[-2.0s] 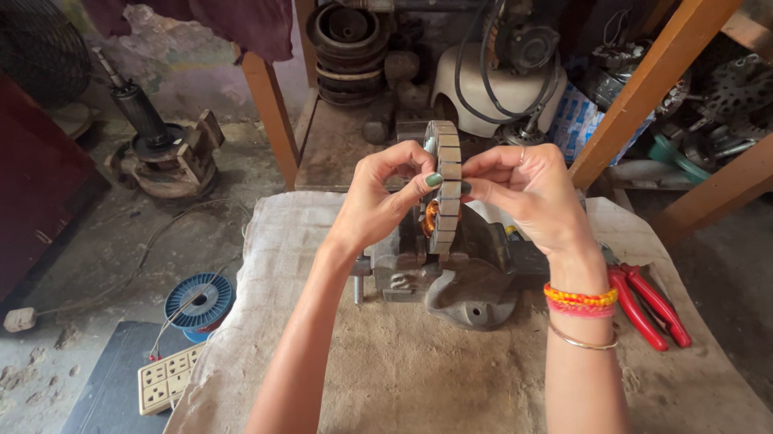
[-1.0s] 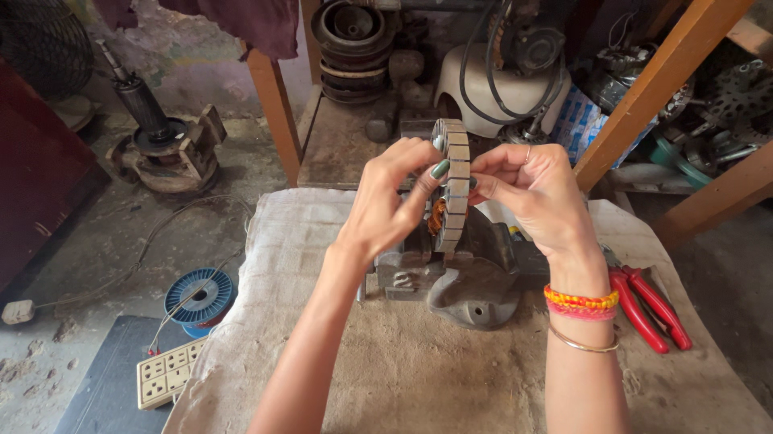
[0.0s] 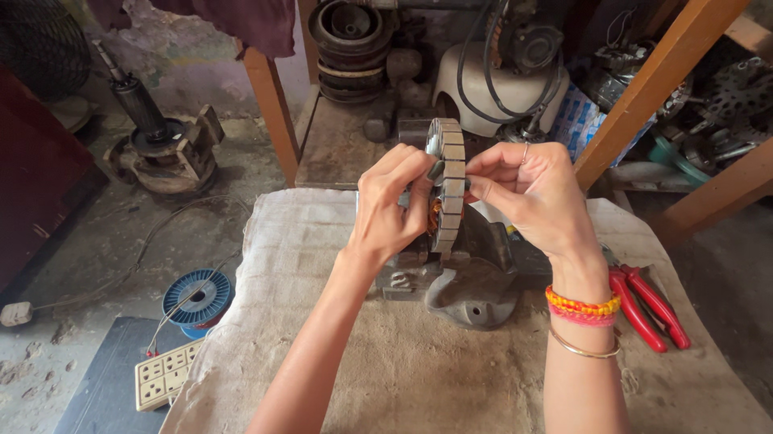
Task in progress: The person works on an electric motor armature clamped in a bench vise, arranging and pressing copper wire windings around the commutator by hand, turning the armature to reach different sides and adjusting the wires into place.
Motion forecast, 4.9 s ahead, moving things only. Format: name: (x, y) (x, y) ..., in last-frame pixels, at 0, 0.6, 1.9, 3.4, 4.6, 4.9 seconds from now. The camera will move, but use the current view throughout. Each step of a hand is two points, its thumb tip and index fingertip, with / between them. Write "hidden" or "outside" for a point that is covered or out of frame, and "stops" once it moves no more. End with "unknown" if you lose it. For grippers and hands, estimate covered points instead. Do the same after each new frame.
round slotted motor armature with copper windings: (447, 187) (439, 201) (470, 164) (573, 201) (525, 191) (532, 203)
left hand: (428, 173)/(430, 167) (429, 198)/(425, 192) (438, 182)/(450, 167) (520, 206)/(535, 187) (466, 216)/(499, 192) (426, 196)/(433, 175)
right hand: (468, 182)/(464, 172) (463, 192)/(459, 182) (475, 177)/(470, 171) (574, 200)/(560, 191) (547, 212)/(522, 192) (576, 200)/(562, 185)

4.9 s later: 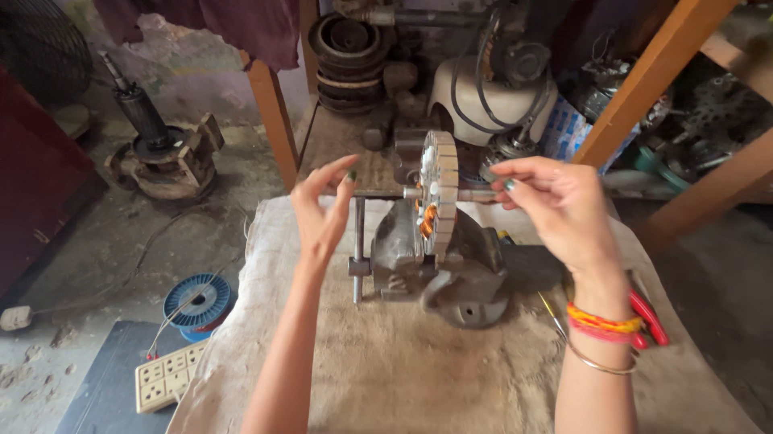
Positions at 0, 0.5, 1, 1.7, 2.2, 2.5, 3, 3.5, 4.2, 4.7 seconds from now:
round slotted motor armature with copper windings: (440, 194) (440, 194) (440, 194) (400, 146) (425, 156) (442, 165) (449, 170) (450, 170) (453, 169) (440, 167)
left hand: (350, 185)/(357, 160) (359, 247)/(355, 218) (412, 206)/(385, 158) (407, 204)/(376, 154) (434, 209)/(416, 177) (448, 218)/(432, 187) (456, 222)/(439, 187) (456, 222)/(440, 185) (443, 237)/(430, 198) (438, 234)/(416, 191)
right hand: (513, 188)/(497, 171) (452, 222)/(450, 203) (447, 192)/(441, 189) (462, 190)/(447, 185) (510, 203)/(493, 195) (488, 219)/(477, 175) (479, 200)/(477, 191) (484, 195)/(480, 191) (470, 221)/(468, 213) (464, 229)/(459, 216)

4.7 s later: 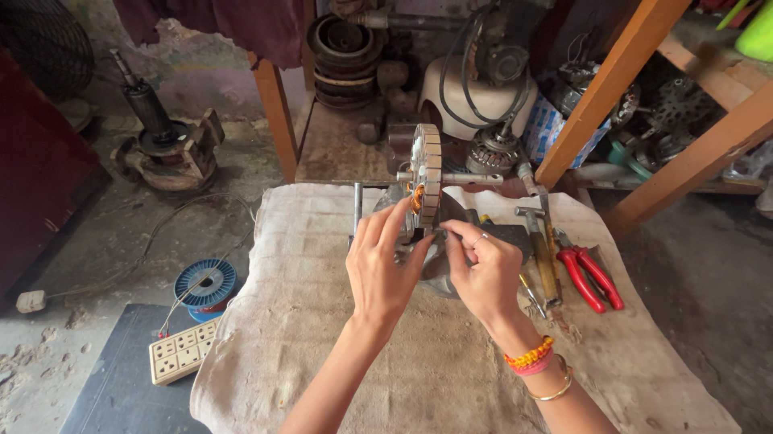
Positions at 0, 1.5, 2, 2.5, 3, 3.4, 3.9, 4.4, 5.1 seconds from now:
round slotted motor armature with copper windings: (426, 176) (418, 171) (415, 168) (417, 169) (417, 166) (416, 164) (415, 163) (417, 161) (415, 167)
left hand: (427, 239)/(405, 197) (426, 218)/(401, 179) (422, 200)/(401, 151) (437, 146)/(438, 130) (439, 137)/(444, 131) (442, 136)/(446, 127) (427, 128)/(430, 142) (416, 161)/(411, 145) (441, 142)/(444, 144)
right hand: (452, 234)/(448, 221) (464, 164)/(458, 159) (452, 150)/(447, 141) (448, 137)/(451, 130) (447, 186)/(438, 163) (451, 185)/(437, 157) (458, 188)/(446, 160) (452, 173)/(447, 143) (462, 144)/(462, 140)

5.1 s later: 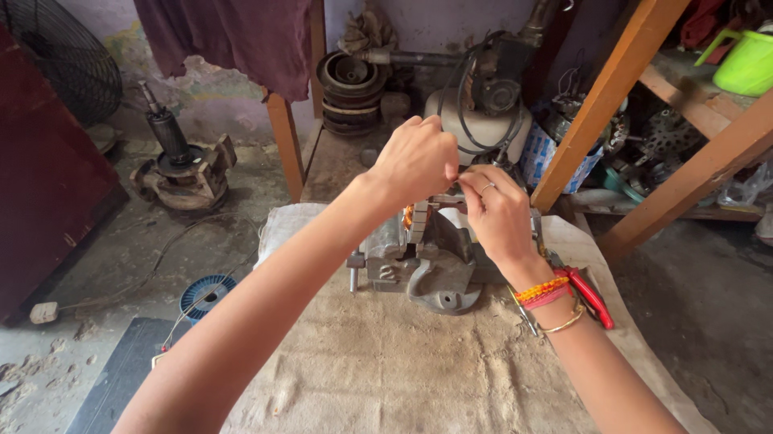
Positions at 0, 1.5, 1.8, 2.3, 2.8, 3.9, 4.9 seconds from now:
round slotted motor armature with copper windings: (418, 203) (412, 194) (415, 195) (429, 196) (433, 197) (429, 199) (409, 198)
left hand: (445, 178)/(447, 180) (371, 180)/(368, 190) (373, 180)/(370, 190) (384, 190)/(382, 196) (379, 202)/(376, 209) (390, 224)/(395, 219) (392, 223)/(398, 187)
right hand: (465, 180)/(465, 176) (457, 229)/(436, 189) (460, 228)/(437, 188) (471, 230)/(449, 195) (467, 233)/(454, 198) (516, 214)/(510, 202) (530, 230)/(535, 221)

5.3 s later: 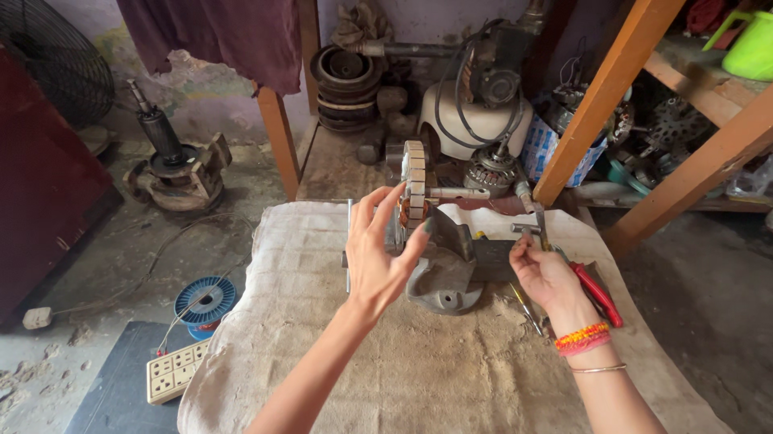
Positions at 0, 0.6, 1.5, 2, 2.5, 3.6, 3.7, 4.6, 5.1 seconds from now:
round slotted motor armature with copper windings: (413, 186) (422, 184) (429, 182) (428, 182) (427, 204) (422, 180) stops
left hand: (419, 229)/(399, 185) (436, 216)/(410, 180) (447, 216)/(422, 177) (444, 217)/(420, 177) (447, 165)/(452, 157) (413, 166)/(401, 165) (409, 168)/(398, 168) (385, 199)/(391, 189) (395, 193)/(397, 189)
right hand: (529, 237)/(524, 231) (472, 213)/(466, 181) (464, 185)/(457, 182) (463, 183)/(458, 167) (470, 159)/(470, 129) (466, 208)/(444, 174) (465, 209)/(443, 176) (467, 216)/(457, 189) (456, 211)/(450, 206)

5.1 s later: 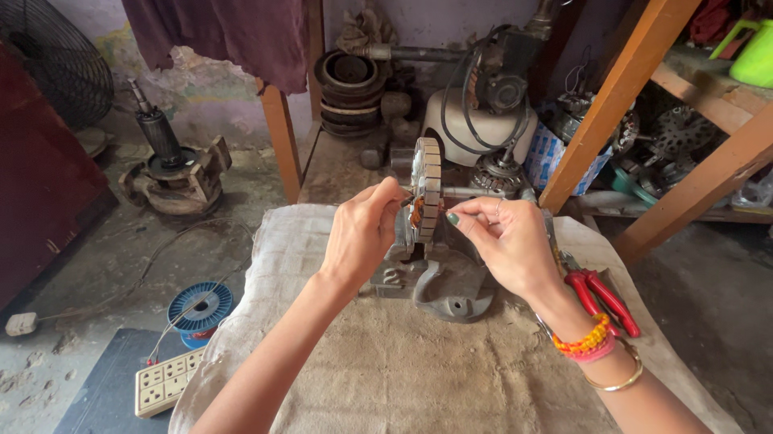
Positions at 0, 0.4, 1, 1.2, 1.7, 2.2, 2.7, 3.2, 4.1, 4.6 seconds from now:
round slotted motor armature with copper windings: (426, 189) (427, 188) (422, 190) (419, 189) (418, 187) (418, 198) (418, 207) (419, 202) (424, 185) (426, 187)
left hand: (394, 200)/(397, 196) (403, 205)/(408, 184) (385, 223)/(409, 186) (380, 232)/(408, 187) (409, 225)/(409, 181) (450, 178)/(456, 179) (452, 171)/(464, 161) (459, 159)/(464, 148) (398, 160)/(405, 162) (388, 175)/(389, 182)
right hand: (456, 219)/(449, 214) (477, 211)/(459, 198) (487, 216)/(468, 206) (488, 220)/(468, 209) (502, 205)/(484, 192) (505, 190)/(507, 150) (454, 220)/(439, 180) (467, 221)/(447, 181) (476, 221)/(447, 178) (479, 219)/(445, 185)

